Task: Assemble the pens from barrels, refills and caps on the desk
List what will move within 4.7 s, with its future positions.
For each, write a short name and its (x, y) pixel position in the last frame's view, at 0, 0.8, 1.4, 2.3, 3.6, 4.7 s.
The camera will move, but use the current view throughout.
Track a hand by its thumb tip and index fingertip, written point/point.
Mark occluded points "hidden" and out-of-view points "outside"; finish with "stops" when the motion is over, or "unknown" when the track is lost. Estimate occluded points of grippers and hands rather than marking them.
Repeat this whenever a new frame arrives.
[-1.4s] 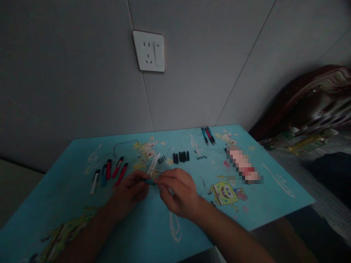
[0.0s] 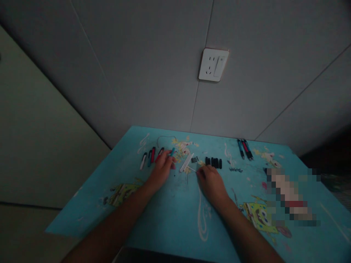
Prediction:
blue pen barrel: (172, 153) (181, 169) hidden hidden hidden hidden
left hand: (173, 156)/(173, 153) (186, 172)/(179, 172) (184, 174)/(187, 169) (186, 177)/(189, 175) (182, 169)/(183, 170) (185, 176)/(184, 177)
right hand: (200, 173)/(200, 174) (195, 174)/(192, 174) (197, 172)/(196, 173) (191, 177)/(190, 177) (201, 166)/(197, 164) (193, 174)/(191, 166)

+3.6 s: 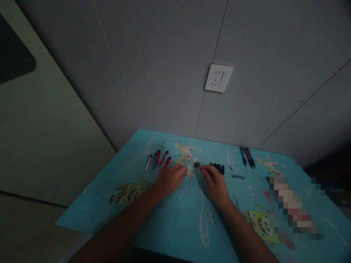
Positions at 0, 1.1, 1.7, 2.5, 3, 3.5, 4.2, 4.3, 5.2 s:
black pen grip: hidden hidden hidden (201, 167) (195, 172) (193, 177) stops
left hand: (186, 172)/(186, 173) (189, 179)/(188, 181) (187, 175)/(187, 176) (185, 173)/(186, 173) (188, 177)/(188, 177) (191, 183)/(193, 176) (190, 180)/(191, 175) (190, 180)/(191, 176) (191, 182)/(194, 174)
right hand: (204, 170)/(201, 169) (197, 177)/(195, 170) (210, 170)/(213, 168) (209, 169)/(206, 168) (203, 174)/(200, 170) (198, 178)/(196, 173) (196, 180)/(195, 172) (197, 179)/(196, 176) (195, 181)/(194, 179)

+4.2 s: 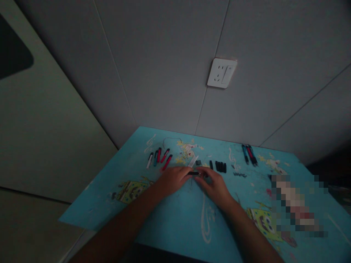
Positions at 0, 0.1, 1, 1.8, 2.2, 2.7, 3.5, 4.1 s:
blue pen barrel: hidden hidden hidden (187, 163) (183, 166) (180, 163) (170, 155) (171, 157)
black pen grip: (194, 173) (194, 174) (195, 175) (198, 170) (187, 177) (187, 176) (178, 167) (180, 168)
left hand: (191, 177)/(193, 173) (192, 178)/(192, 174) (192, 180)/(196, 172) (182, 159)/(181, 155) (179, 157)/(177, 152) (176, 154)/(174, 152) (164, 148)/(162, 146) (165, 149)/(164, 147)
right hand: (198, 178)/(197, 170) (199, 177)/(198, 174) (197, 179)/(196, 177) (204, 171)/(199, 181) (189, 183)/(190, 194) (192, 180)/(192, 189) (202, 171)/(199, 175) (199, 173)/(198, 178)

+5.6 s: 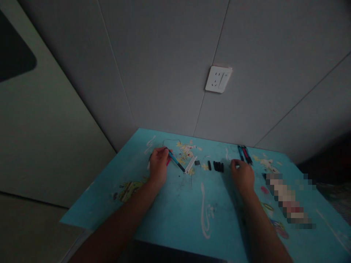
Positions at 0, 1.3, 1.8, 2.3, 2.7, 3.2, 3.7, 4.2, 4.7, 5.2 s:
blue pen barrel: (173, 158) (193, 159) (197, 160) (199, 161) (200, 163) (197, 163) (197, 163) (195, 162) (191, 161) (188, 160)
black pen grip: (181, 167) (203, 163) (206, 165) (208, 167) (210, 168) (205, 169) (207, 169) (204, 170) (200, 169) (193, 174)
small metal pen tip: hidden (204, 167) (204, 168) (204, 170) hidden hidden hidden hidden (198, 174) (191, 183)
left hand: (167, 151)/(166, 149) (178, 157)/(174, 154) (180, 159)/(175, 155) (180, 159)/(175, 154) (181, 161)/(176, 157) (180, 158)/(176, 154) (180, 160)/(176, 156) (178, 158)/(174, 153) (176, 156)/(173, 151) (180, 158)/(176, 148)
right hand: (233, 162)/(232, 163) (208, 168)/(207, 167) (205, 169)/(204, 168) (204, 171)/(204, 169) (208, 170)/(204, 175) (201, 176)/(200, 172) (207, 170)/(202, 180) (205, 172)/(201, 189) (200, 177)/(197, 179) (194, 180)/(187, 192)

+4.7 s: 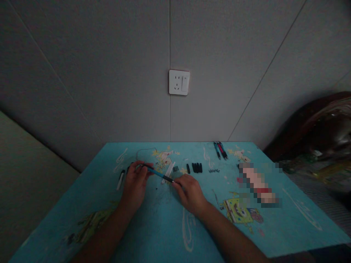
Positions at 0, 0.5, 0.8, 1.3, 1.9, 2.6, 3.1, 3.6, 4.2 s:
blue pen barrel: (156, 172) (152, 173) (153, 176) (156, 185) (156, 179) (168, 168) (226, 147) (222, 146) (221, 148)
black pen grip: (168, 179) (161, 187) (158, 195) (157, 204) (161, 196) (178, 176) hidden hidden (226, 155)
small metal pen tip: (173, 182) (166, 194) (161, 202) (158, 212) (163, 203) hidden hidden hidden hidden
left hand: (146, 168)/(144, 163) (150, 169)/(146, 159) (157, 173)/(153, 159) (164, 178)/(162, 166) (158, 174)/(153, 163) (153, 172)/(145, 159) (142, 167)/(141, 163) (129, 161)/(131, 158) (148, 174)/(150, 171)
right hand: (174, 185)/(173, 187) (167, 190)/(162, 206) (170, 187)/(169, 196) (174, 184)/(173, 193) (169, 191)/(167, 195) (181, 178)/(179, 176) (232, 153)/(234, 156) (225, 150)/(225, 150) (170, 185)/(163, 179)

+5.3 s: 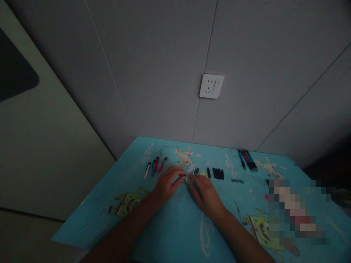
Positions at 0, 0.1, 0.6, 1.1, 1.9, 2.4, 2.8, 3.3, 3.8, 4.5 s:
red pen barrel: (180, 176) (184, 178) (193, 178) (196, 183) (190, 174) (193, 179) (195, 179) (194, 179) (192, 176) (177, 162)
left hand: (183, 178)/(186, 174) (185, 181)/(188, 177) (185, 178)/(189, 174) (190, 187)/(191, 183) (186, 179)/(187, 176) (189, 184)/(189, 181) (188, 183)/(188, 181) (188, 183)/(189, 181) (191, 181)/(191, 178) (178, 167)/(179, 166)
right hand: (192, 187)/(189, 177) (192, 187)/(189, 176) (197, 183)/(194, 181) (197, 185)/(196, 186) (208, 162)/(208, 163) (206, 176)/(205, 176) (205, 179)/(201, 177) (206, 179)/(202, 172) (205, 182)/(201, 170) (194, 186)/(194, 187)

